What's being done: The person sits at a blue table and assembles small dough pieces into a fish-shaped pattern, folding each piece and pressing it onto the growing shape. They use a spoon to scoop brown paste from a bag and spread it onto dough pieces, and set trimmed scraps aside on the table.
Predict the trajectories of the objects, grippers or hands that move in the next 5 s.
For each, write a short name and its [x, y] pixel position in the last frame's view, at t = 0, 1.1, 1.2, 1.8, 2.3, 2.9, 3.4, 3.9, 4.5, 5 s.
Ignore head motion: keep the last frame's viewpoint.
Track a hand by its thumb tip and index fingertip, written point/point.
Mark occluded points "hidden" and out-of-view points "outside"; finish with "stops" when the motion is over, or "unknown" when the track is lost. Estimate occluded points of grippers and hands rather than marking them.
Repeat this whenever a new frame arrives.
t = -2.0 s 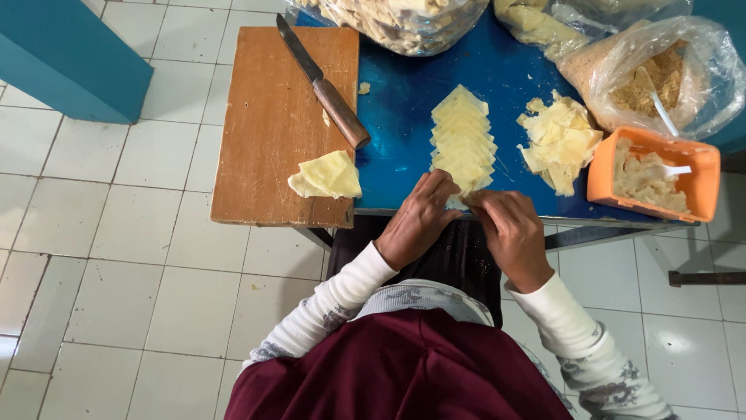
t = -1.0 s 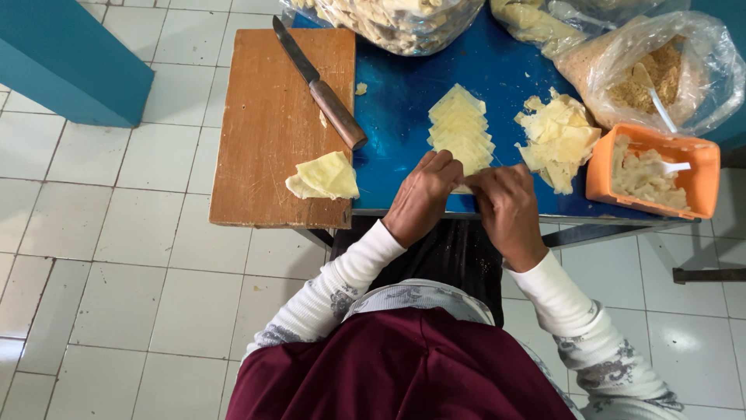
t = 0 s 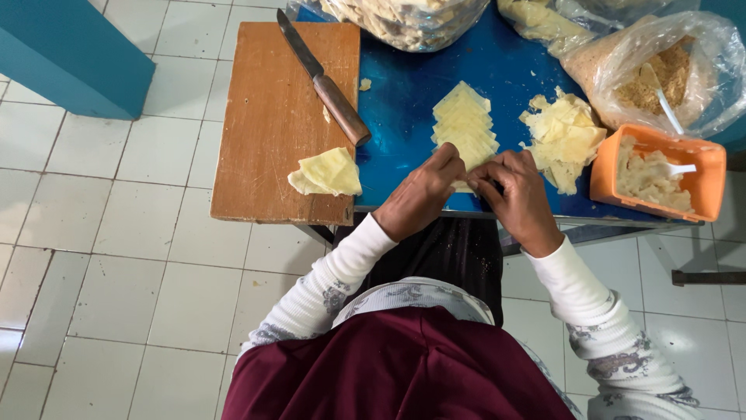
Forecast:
white plastic spoon with brown-coated bowl: [662, 99] [662, 99] [662, 99] [662, 99] [662, 99] [690, 47] [707, 60] [706, 70] [531, 125] [511, 123]
thin yellow dough wrapper: [465, 178] [475, 161] [477, 152] [561, 9] hidden hidden hidden hidden hidden hidden
left hand: [449, 183]/[459, 175] [463, 202]/[465, 172] [465, 205]/[467, 172] [475, 195]/[478, 160] [477, 188]/[485, 153] [484, 188]/[493, 153] [487, 191]/[495, 154] [488, 193]/[496, 159] [465, 159]/[453, 149] [453, 152]/[447, 147]
right hand: [471, 182]/[474, 176] [493, 170]/[477, 146] [500, 161]/[476, 135] outside outside [691, 86]/[700, 85] [735, 94]/[733, 95] [733, 101]/[728, 96] [563, 144]/[557, 135] [541, 141]/[539, 137]

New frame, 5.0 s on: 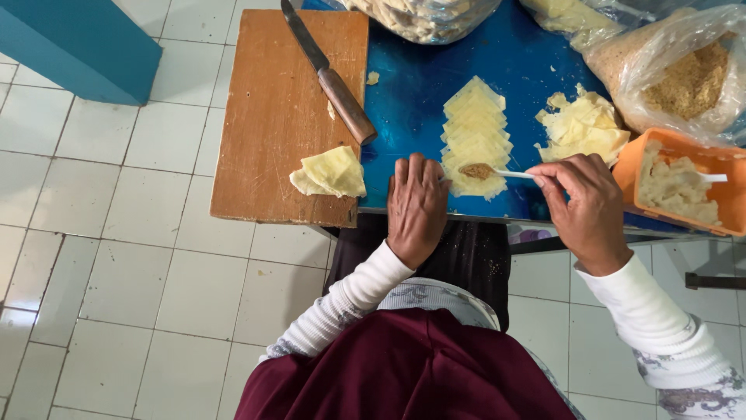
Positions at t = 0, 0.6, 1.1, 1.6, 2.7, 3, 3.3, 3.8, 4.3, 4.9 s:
white plastic spoon with brown-coated bowl: [499, 173] [494, 172] [561, 149] [713, 88] [715, 73] stops
thin yellow dough wrapper: [477, 181] [477, 181] [477, 181] [480, 173] [477, 170] [478, 163] [476, 168] [476, 162] [480, 159] [482, 136]
left hand: [445, 182]/[438, 178] [448, 175]/[441, 177] [462, 171]/[450, 169] [466, 190]/[465, 167] [468, 183]/[465, 173] [462, 159]/[468, 156] [466, 167]/[465, 164] [473, 159]/[471, 154] [475, 160]/[469, 153] [475, 198]/[480, 163]
right hand: [536, 176]/[534, 172] [530, 175]/[529, 170] [612, 166]/[611, 162] [733, 103]/[722, 101] [486, 173]/[488, 164] [486, 164]/[492, 155] [480, 173]/[482, 162] [480, 165]/[485, 159] [481, 163]/[486, 155] [519, 140]/[486, 109]

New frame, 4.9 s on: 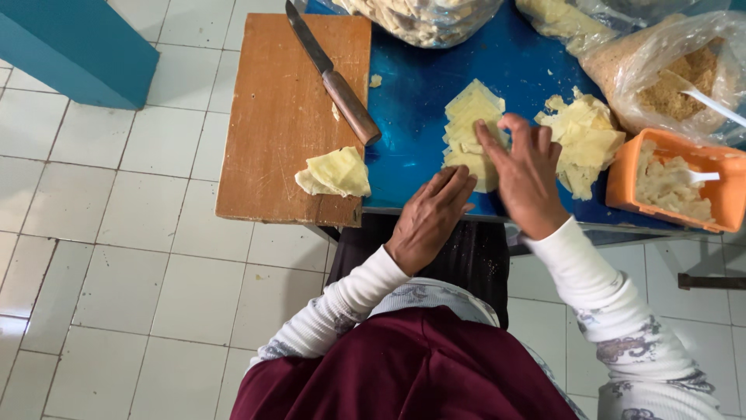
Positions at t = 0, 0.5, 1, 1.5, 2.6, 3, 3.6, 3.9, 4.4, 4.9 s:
white plastic spoon with brown-coated bowl: [699, 96] [699, 96] [699, 96] [704, 76] [709, 97] [695, 93] [643, 114] [528, 160] [514, 159] [512, 161]
thin yellow dough wrapper: [476, 148] [542, 54] hidden hidden hidden hidden hidden hidden hidden hidden
left hand: [469, 210]/[474, 176] [478, 209]/[480, 170] [484, 205]/[491, 164] [486, 206]/[496, 166] [493, 208]/[501, 173] [494, 201]/[495, 170] [474, 166]/[457, 149] [470, 164]/[462, 156] [472, 149]/[466, 154] [473, 147]/[467, 150]
right hand: [511, 153]/[479, 123] [547, 49]/[559, 54] outside [728, 100]/[731, 95] [732, 119]/[727, 115] [715, 121]/[709, 112] [678, 141]/[671, 132] [555, 170]/[547, 159] [547, 184]/[536, 167] [548, 187]/[533, 172]

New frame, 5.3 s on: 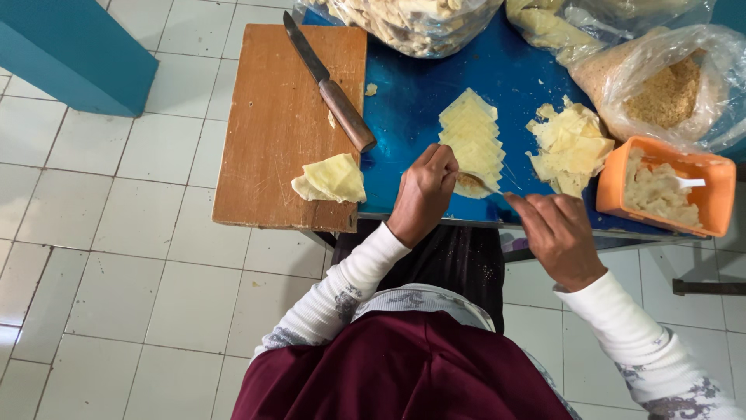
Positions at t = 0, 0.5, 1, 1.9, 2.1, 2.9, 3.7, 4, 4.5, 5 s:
white plastic spoon with brown-coated bowl: [485, 186] [692, 105] [659, 106] stops
thin yellow dough wrapper: [473, 181] [473, 181] [470, 184] [461, 180] [466, 175] [461, 175] [463, 158] [464, 148] [516, 68] hidden
left hand: [451, 169]/[448, 170] [454, 195]/[457, 172] [453, 196]/[457, 175] [457, 205]/[454, 178] [453, 182]/[450, 180] [454, 172]/[452, 170] [446, 190]/[452, 172] [451, 196]/[455, 173] [455, 192]/[460, 166] [465, 199]/[468, 165]
right hand: [526, 209]/[511, 193] [723, 138]/[712, 124] [497, 200]/[502, 188] [479, 188]/[474, 182] [477, 172]/[478, 170] [464, 183]/[467, 176] [491, 170]/[466, 141] [486, 153]/[468, 111] [522, 66]/[539, 23] [588, 8]/[579, 2]

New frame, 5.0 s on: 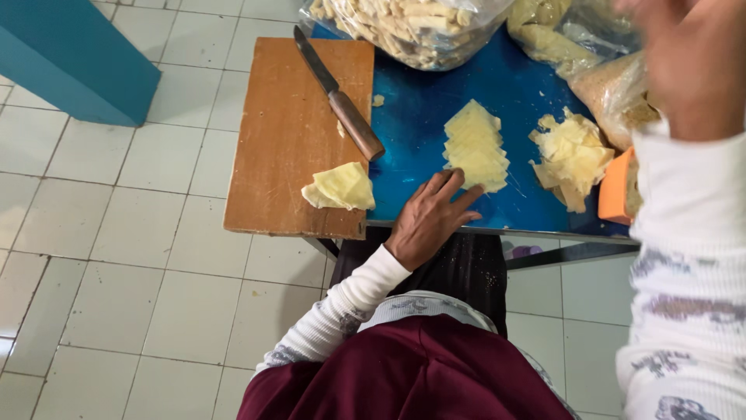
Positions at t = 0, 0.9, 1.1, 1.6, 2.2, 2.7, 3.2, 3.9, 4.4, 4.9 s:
white plastic spoon with brown-coated bowl: [668, 132] [668, 132] [668, 132] [668, 132] [665, 129] [687, 138] [660, 146] [589, 172] [493, 203] [507, 196]
small pale dough scrap: hidden [563, 133] [506, 161] [478, 180] hidden hidden hidden hidden hidden hidden
left hand: [477, 218]/[480, 185] [477, 226]/[480, 199] [464, 204]/[465, 191] [461, 210]/[473, 188] [460, 197]/[462, 191] [461, 199]/[447, 182] [453, 205]/[435, 196] [447, 196]/[441, 196] [449, 192]/[445, 195] [458, 202]/[454, 195]
right hand: [599, 40]/[590, 33] [575, 133]/[580, 132] [516, 163]/[511, 160] [485, 187]/[494, 182] [682, 154]/[693, 153] [708, 163]/[707, 160] [688, 170]/[685, 167] [629, 194]/[617, 186] [526, 206]/[524, 200] [545, 200]/[542, 193]

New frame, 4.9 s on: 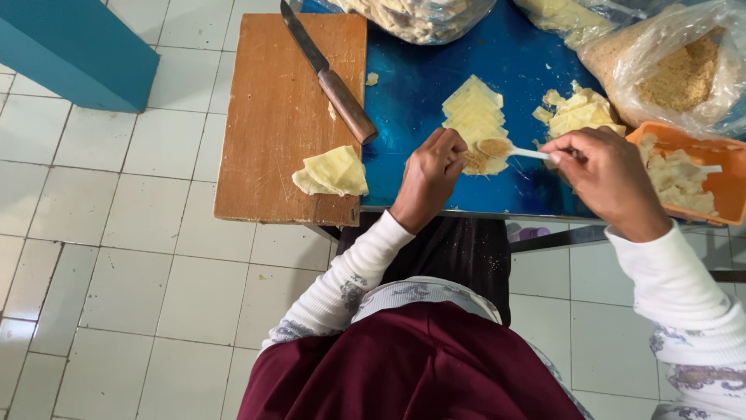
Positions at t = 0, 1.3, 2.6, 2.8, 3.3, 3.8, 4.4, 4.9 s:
white plastic spoon with brown-coated bowl: [513, 150] [693, 76] stops
thin yellow dough wrapper: [480, 160] [484, 153] [479, 145] [480, 144] [477, 143] [473, 144] [473, 137] [478, 131]
left hand: [462, 160]/[458, 152] [481, 188]/[495, 154] [464, 152]/[464, 149] [461, 151]/[463, 149] [464, 142]/[469, 138] [469, 148]/[465, 143] [467, 134]/[466, 134] [454, 161]/[463, 139]
right hand: [552, 156]/[549, 150] [509, 163]/[515, 160] [491, 153]/[477, 139] [492, 155]/[480, 145] [482, 152]/[483, 144] [478, 149]/[480, 140] [483, 145]/[484, 134] [493, 149]/[480, 123]

